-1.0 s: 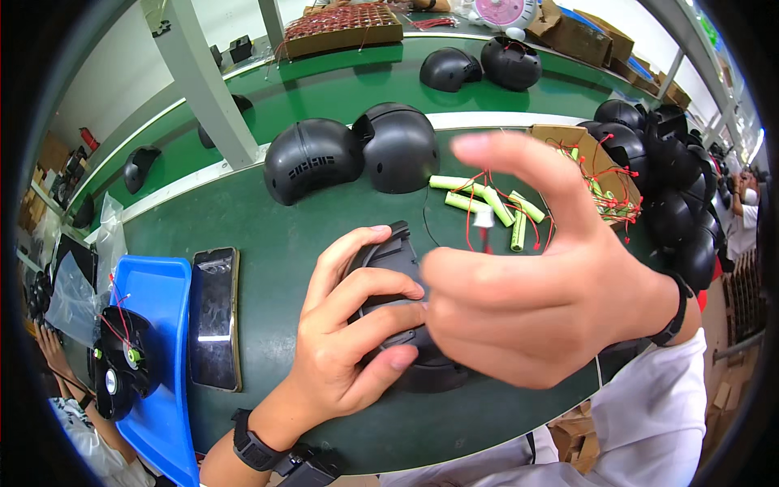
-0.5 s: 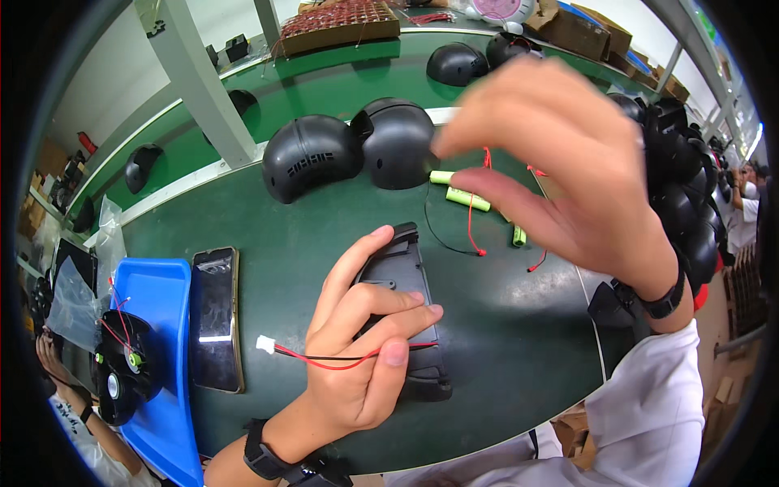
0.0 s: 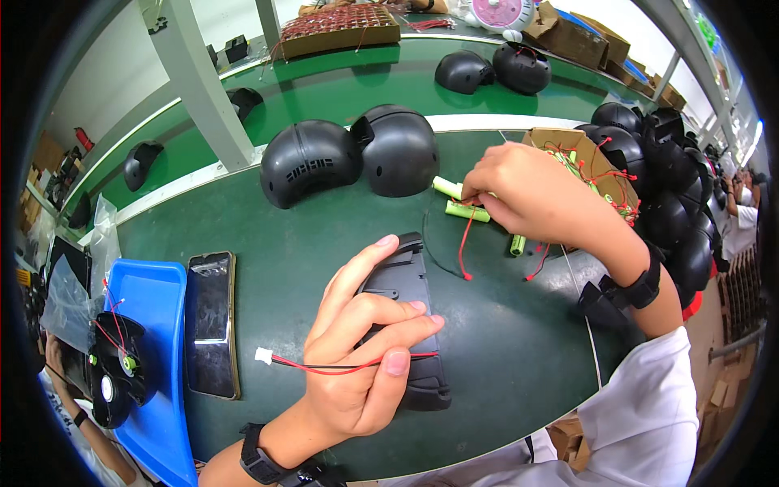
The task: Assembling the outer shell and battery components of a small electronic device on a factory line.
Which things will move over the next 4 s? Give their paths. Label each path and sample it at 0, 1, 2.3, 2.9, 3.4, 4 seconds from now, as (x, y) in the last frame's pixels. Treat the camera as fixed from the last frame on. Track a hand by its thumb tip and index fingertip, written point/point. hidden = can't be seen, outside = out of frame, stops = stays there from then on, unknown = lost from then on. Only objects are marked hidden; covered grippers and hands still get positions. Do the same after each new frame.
tangled bunch of green batteries with red wires: (452, 189) (481, 194) (460, 190) stops
green battery with red wire: (467, 212) (467, 212) (467, 212) (467, 212) (472, 231) (459, 284)
right hand: (482, 198)/(486, 194) (535, 7)/outside (517, 174)/(515, 156) (540, 253)/(536, 235) (485, 242)/(482, 222) (461, 301)/(463, 274)

